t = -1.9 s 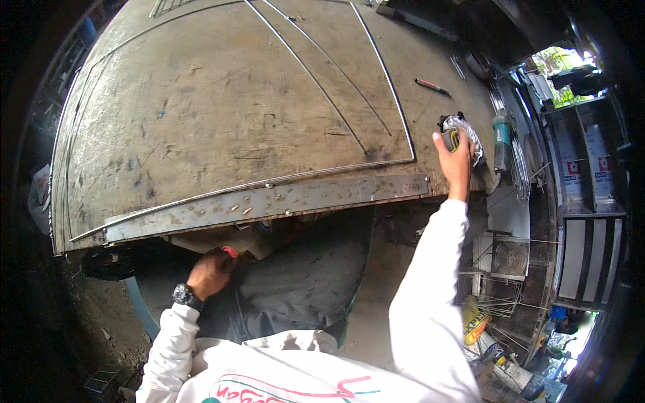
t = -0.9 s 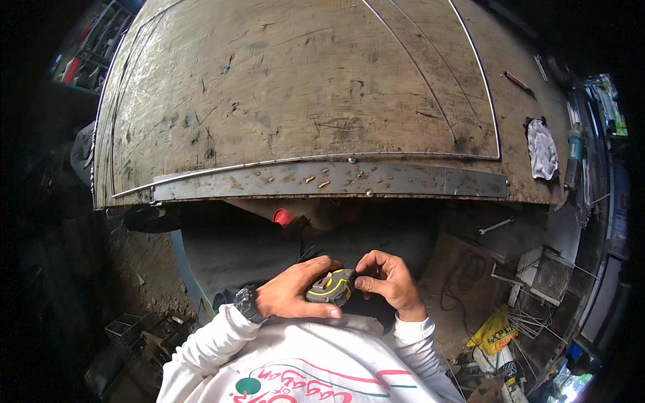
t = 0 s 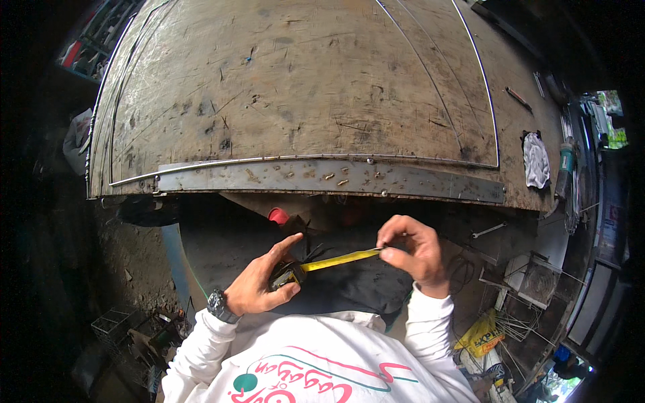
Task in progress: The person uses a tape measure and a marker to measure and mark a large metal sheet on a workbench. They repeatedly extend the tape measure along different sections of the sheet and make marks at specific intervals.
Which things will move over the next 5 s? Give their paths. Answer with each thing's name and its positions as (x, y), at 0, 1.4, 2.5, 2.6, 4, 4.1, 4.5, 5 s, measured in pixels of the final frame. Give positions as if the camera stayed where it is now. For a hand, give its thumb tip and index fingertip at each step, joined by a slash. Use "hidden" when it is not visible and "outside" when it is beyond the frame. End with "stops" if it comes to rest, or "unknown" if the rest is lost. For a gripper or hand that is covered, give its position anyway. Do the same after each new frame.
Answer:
yellow and black tape measure: (288, 276) (374, 145) (383, 152) (382, 152) (392, 158) (392, 157) (401, 158) (405, 159)
left hand: (295, 289)/(297, 238) (165, 161)/(166, 160) (152, 165)/(153, 164) (152, 166)/(152, 164) (154, 170)/(153, 168) (151, 169)/(150, 167) (157, 168)/(155, 166) (163, 166)/(160, 165)
right hand: (385, 255)/(387, 244) (495, 162)/(496, 158) (493, 164)/(494, 167) (493, 164)/(494, 167) (499, 162)/(499, 158) (499, 161)/(500, 157) (504, 162)/(503, 159) (506, 159)/(507, 160)

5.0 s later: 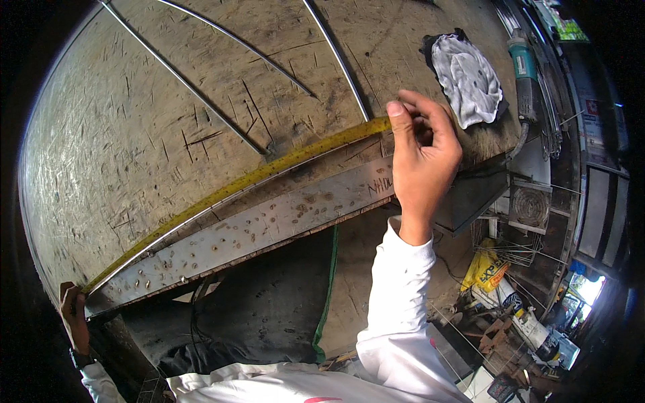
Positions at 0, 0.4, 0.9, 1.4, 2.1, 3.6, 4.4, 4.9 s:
yellow and black tape measure: (227, 189) (226, 187) (223, 187) (196, 206) (130, 254) (126, 243) (136, 232) (138, 236)
left hand: (80, 294)/(79, 293) (82, 294)/(80, 292) (82, 293)/(80, 290) (95, 310)/(77, 283) (84, 316)/(68, 299) (76, 295)/(75, 291) (89, 281)/(86, 277) (90, 280)/(87, 278)
right hand: (395, 104)/(401, 102) (402, 116)/(403, 102) (407, 114)/(400, 95) (411, 113)/(401, 97) (432, 103)/(425, 87) (435, 95)/(431, 80) stops

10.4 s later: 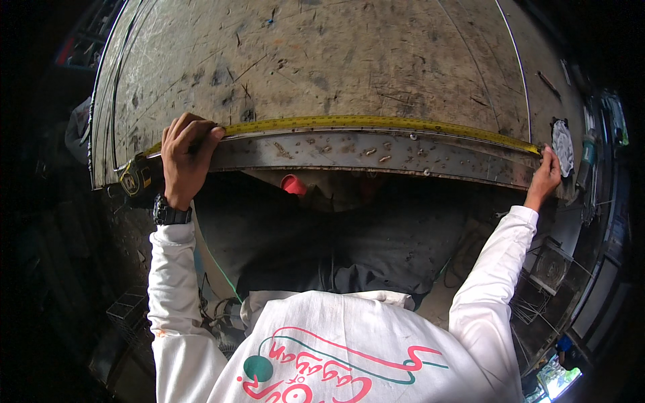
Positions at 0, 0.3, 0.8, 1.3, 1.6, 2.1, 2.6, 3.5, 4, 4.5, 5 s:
yellow and black tape measure: (333, 122) (338, 119) (390, 130) (376, 131) (340, 129) (323, 124) (325, 126) (309, 134) (301, 133) stops
white and red marker: (548, 85) (548, 85) (548, 85) (582, 111) (592, 122) (578, 137) (582, 159) (386, 160) (378, 156) (378, 161) (395, 148)
left hand: (220, 131)/(212, 128) (217, 129)/(208, 129) (207, 134)/(198, 136) (209, 137)/(203, 134) (212, 138)/(206, 134) (221, 131)/(215, 128) (217, 133)/(210, 130) stops
right hand: (548, 149)/(546, 145) (549, 152)/(546, 152) (562, 110)/(555, 112) (570, 91)/(564, 89) (579, 114)/(575, 112) (576, 130)/(576, 129) (583, 151)/(575, 129) (354, 154)/(361, 143) (351, 149)/(358, 138) (349, 152)/(356, 143) (373, 147)/(381, 132)

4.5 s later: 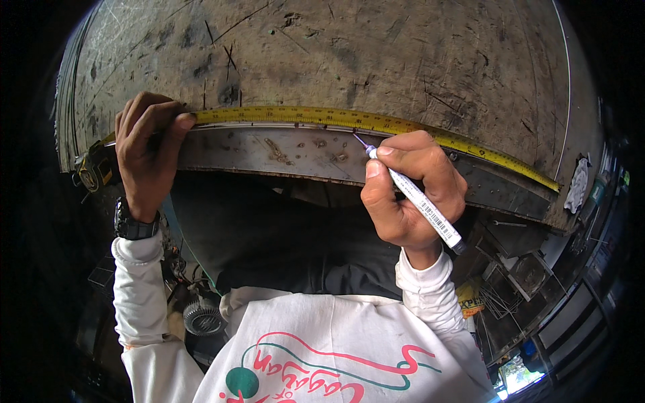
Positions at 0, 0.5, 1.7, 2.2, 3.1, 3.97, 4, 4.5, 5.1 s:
yellow and black tape measure: (307, 116) (309, 116) (314, 116) (322, 116) (319, 117) (323, 119) (324, 119) (321, 115) (321, 114)
white and red marker: (416, 198) (449, 197) (453, 201) (505, 210) (477, 204) (510, 211) (508, 212) (503, 204) (504, 204)
left hand: (190, 115)/(180, 109) (189, 116)/(179, 110) (182, 118)/(175, 111) (176, 115)/(170, 112) (173, 117)/(168, 112) (169, 120)/(164, 117) stops
right hand: (374, 165)/(386, 156) (410, 170)/(426, 153) (415, 166)/(425, 156) (470, 181)/(481, 169) (442, 171)/(450, 163) (481, 186)/(491, 179) (477, 184)/(486, 178) (469, 175)/(478, 171) (472, 175)/(480, 170)

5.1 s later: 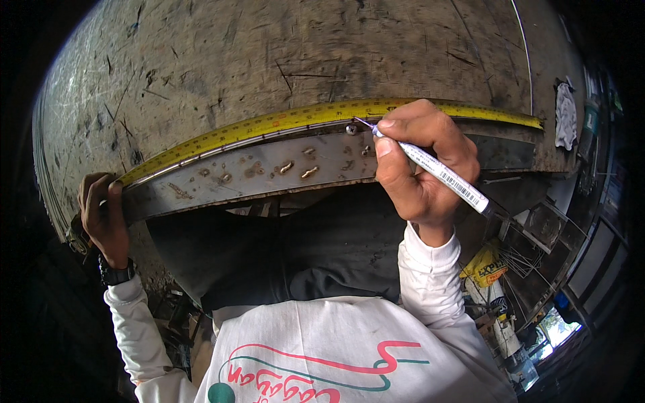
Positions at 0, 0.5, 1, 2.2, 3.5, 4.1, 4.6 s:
yellow and black tape measure: (247, 129) (250, 126) (249, 128) (262, 125) (259, 130) (269, 127) (268, 129)
white and red marker: (433, 168) (481, 159) (467, 160) (497, 158) (493, 162) (516, 159) (510, 159)
left hand: (115, 182)/(111, 180) (114, 183)/(111, 180) (112, 185)/(109, 181) (110, 187)/(107, 183) (105, 191)/(104, 187) stops
right hand: (386, 143)/(392, 134) (441, 139)/(446, 122) (422, 138)/(429, 132) (462, 140)/(467, 129) (456, 138)/(462, 133) (483, 138)/(488, 132) (477, 138)/(479, 126)

